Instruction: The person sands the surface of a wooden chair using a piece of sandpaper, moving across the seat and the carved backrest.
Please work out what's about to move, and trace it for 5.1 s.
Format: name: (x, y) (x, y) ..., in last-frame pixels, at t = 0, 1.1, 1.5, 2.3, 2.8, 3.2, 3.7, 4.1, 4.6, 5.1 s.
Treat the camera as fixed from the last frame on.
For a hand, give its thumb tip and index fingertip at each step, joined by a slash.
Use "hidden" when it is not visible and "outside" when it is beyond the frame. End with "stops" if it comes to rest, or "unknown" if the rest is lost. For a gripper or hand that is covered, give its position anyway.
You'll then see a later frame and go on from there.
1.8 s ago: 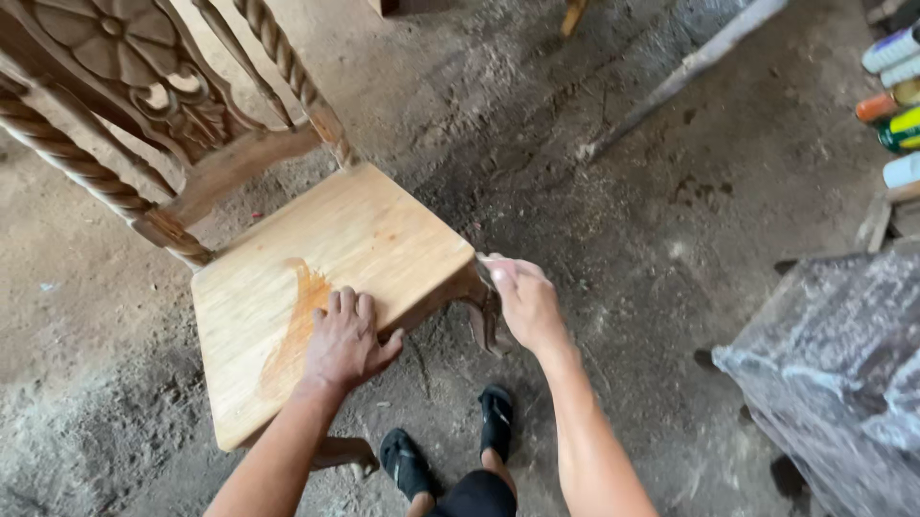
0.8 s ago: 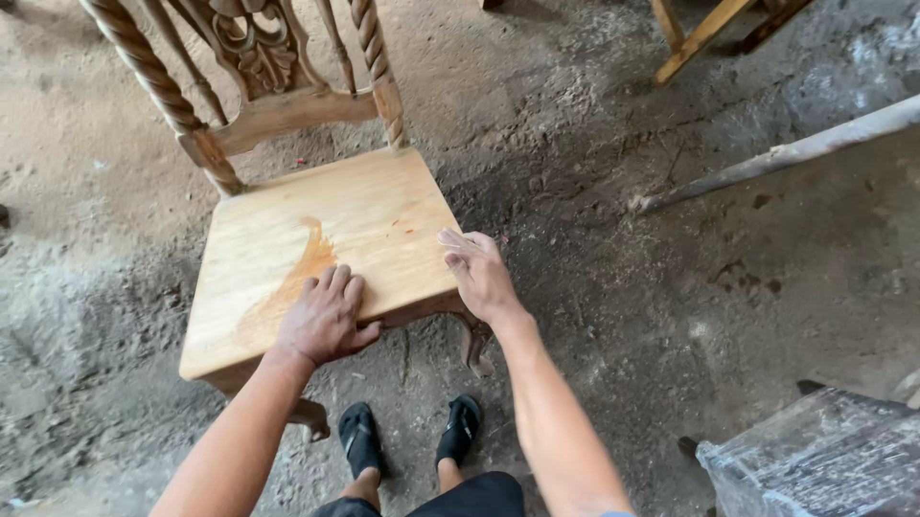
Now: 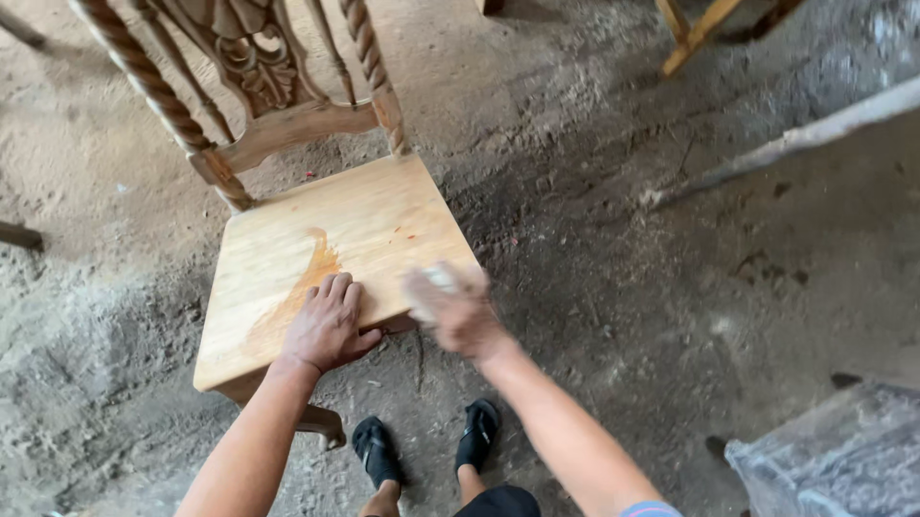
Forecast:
folded piece of reddish sandpaper: (436, 281) (453, 308) (477, 301) (483, 289) (487, 266) (429, 340) (417, 510) (434, 495) (229, 396) (275, 366)
left hand: (376, 339)/(355, 294) (376, 331)/(357, 297) (377, 332)/(355, 301) (378, 332)/(358, 299) (379, 334)/(356, 299) (387, 327)/(361, 293) outside/(429, 479) (452, 504)/(465, 485) (242, 381)/(210, 386) (263, 367)/(239, 370)
right hand: (430, 309)/(415, 285) (443, 305)/(465, 293) (473, 301)/(487, 302) (484, 284)/(477, 282) (491, 276)/(489, 264) (433, 351)/(444, 349) (428, 502)/(417, 497) (427, 486)/(425, 474) (441, 311)/(396, 258) (429, 291)/(394, 252)

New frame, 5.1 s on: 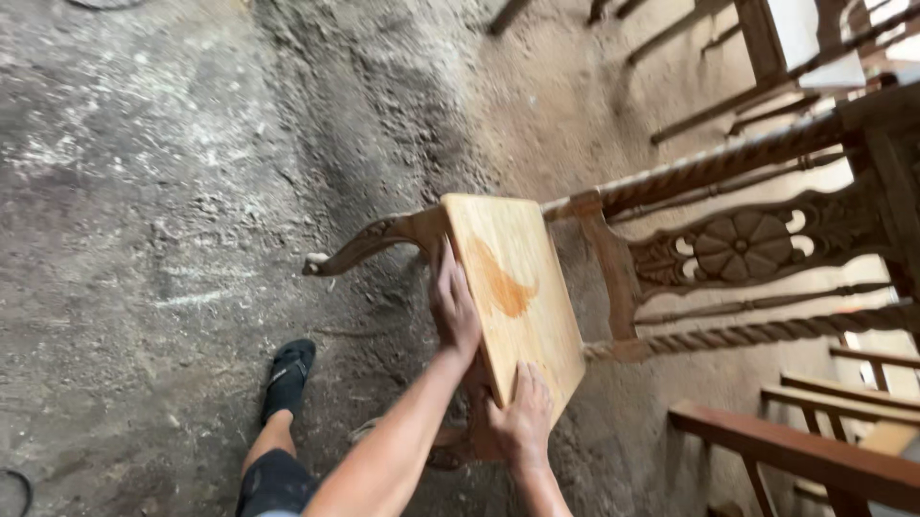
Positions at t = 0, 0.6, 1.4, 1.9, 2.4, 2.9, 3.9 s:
folded piece of reddish sandpaper: (443, 258) (429, 193) (427, 197) (412, 228) (425, 220) (437, 258) (427, 216)
left hand: (448, 251)/(439, 225) (444, 212)/(437, 187) (448, 194)/(447, 183) (424, 219)/(427, 204) (430, 228)/(430, 208) (439, 246)/(439, 223) (438, 206)/(441, 191)

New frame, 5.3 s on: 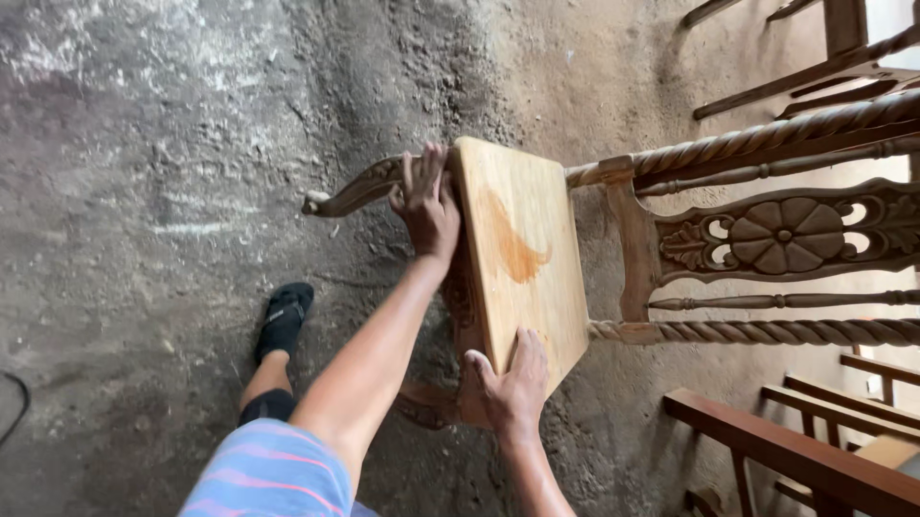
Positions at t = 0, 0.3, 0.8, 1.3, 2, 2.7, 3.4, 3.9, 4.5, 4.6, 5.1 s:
folded piece of reddish sandpaper: (421, 172) (426, 182) (439, 220) (432, 222) (436, 223) (446, 264) (432, 215) (316, 192) (439, 174) (433, 224) (311, 336)
left hand: (446, 192)/(443, 159) (447, 209)/(451, 174) (456, 246)/(456, 214) (448, 228)/(442, 204) (453, 217)/(455, 211) (458, 252)/(459, 241) (433, 208)/(439, 175) (349, 189)/(357, 175) (442, 196)/(447, 162) (440, 238)/(454, 220) (324, 321)/(329, 328)
right hand: (471, 357)/(527, 331) (475, 357)/(527, 332) (478, 352)/(529, 330) (477, 351)/(527, 329) (478, 352)/(527, 329) (480, 351)/(528, 328) (481, 356)/(527, 333) (479, 356)/(528, 333) (483, 366)/(529, 339) (485, 363)/(530, 335) (331, 369)/(381, 377)

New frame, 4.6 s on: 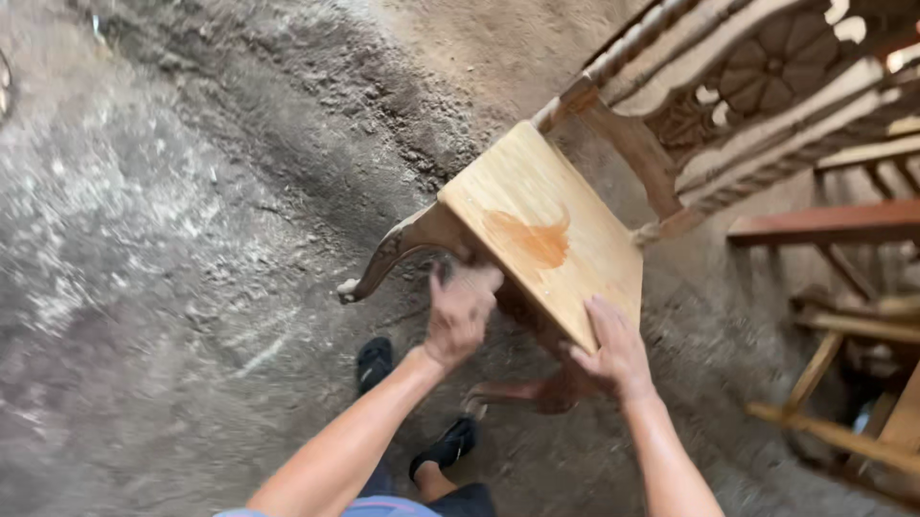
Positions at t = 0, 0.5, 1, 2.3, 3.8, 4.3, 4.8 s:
folded piece of reddish sandpaper: (463, 277) (432, 425) outside (396, 310) (456, 275) (501, 294) (484, 281)
left hand: (476, 285)/(477, 263) (435, 410)/(440, 408) outside (486, 258)/(506, 231) (494, 262)/(502, 231) stops
right hand: (570, 345)/(592, 300) (471, 453)/(507, 427) outside (388, 300)/(412, 298) (465, 257)/(480, 267) (496, 267)/(499, 280) (487, 276)/(495, 281)

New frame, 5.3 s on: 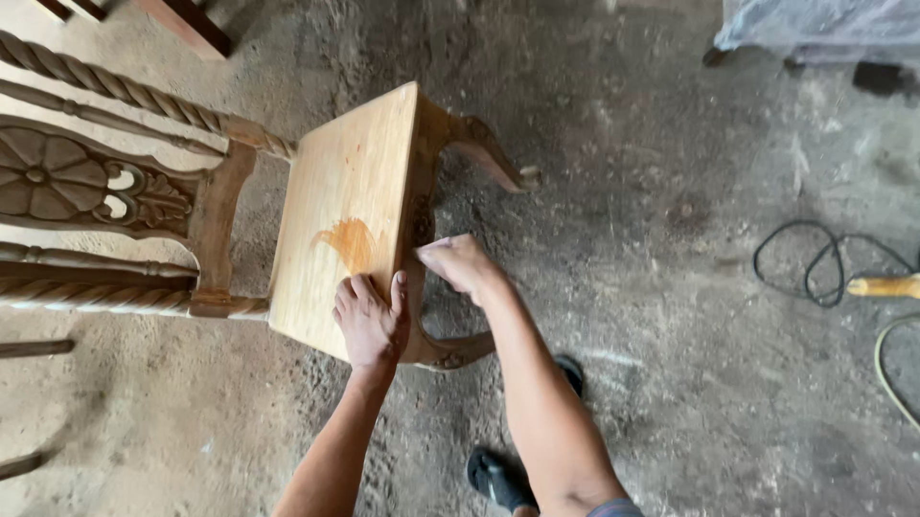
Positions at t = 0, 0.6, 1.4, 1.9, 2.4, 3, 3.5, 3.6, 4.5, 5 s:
folded piece of reddish sandpaper: (434, 254) (433, 250) (453, 233) (435, 238) (458, 204) (450, 227) (460, 241) (449, 239) (451, 313) (438, 347)
right hand: (425, 242)/(422, 247) (425, 253)/(430, 237) (447, 252)/(442, 244) (430, 248)/(434, 225) (447, 204)/(449, 199) (445, 217)/(450, 228) (446, 230)/(453, 242) (446, 236)/(450, 245) (439, 318)/(448, 321) (435, 346)/(452, 335)

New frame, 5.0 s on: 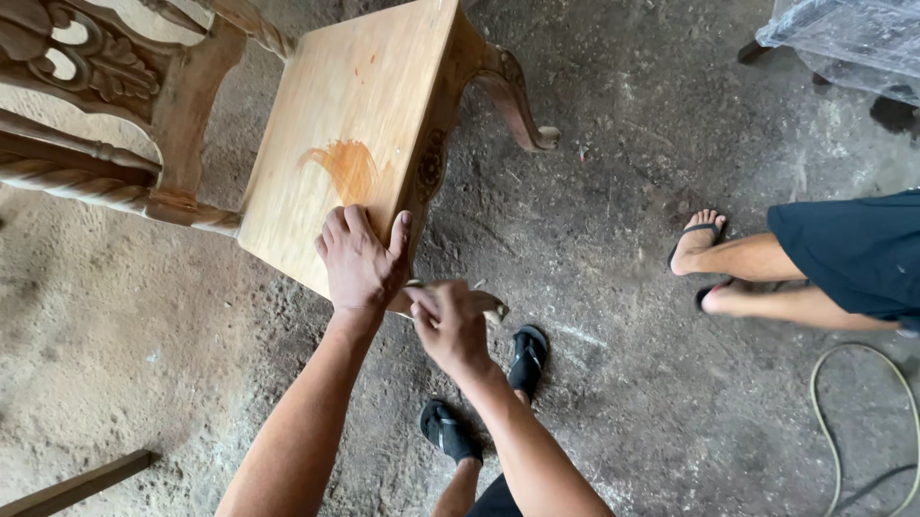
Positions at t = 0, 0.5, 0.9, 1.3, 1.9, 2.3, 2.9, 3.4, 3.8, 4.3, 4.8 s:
folded piece of reddish sandpaper: (423, 299) (417, 303) (422, 318) (514, 242) (455, 93) (454, 71) (455, 116) (453, 34) (438, 95) outside (441, 5)
right hand: (420, 297)/(439, 289) (407, 305)/(401, 291) (419, 314)/(412, 308) (502, 240)/(503, 223) (442, 110)/(450, 73) (454, 90)/(462, 64) (453, 102)/(459, 80) (448, 67)/(448, 35) (435, 98)/(423, 111) outside/(441, 13) (419, 34)/(427, 55)

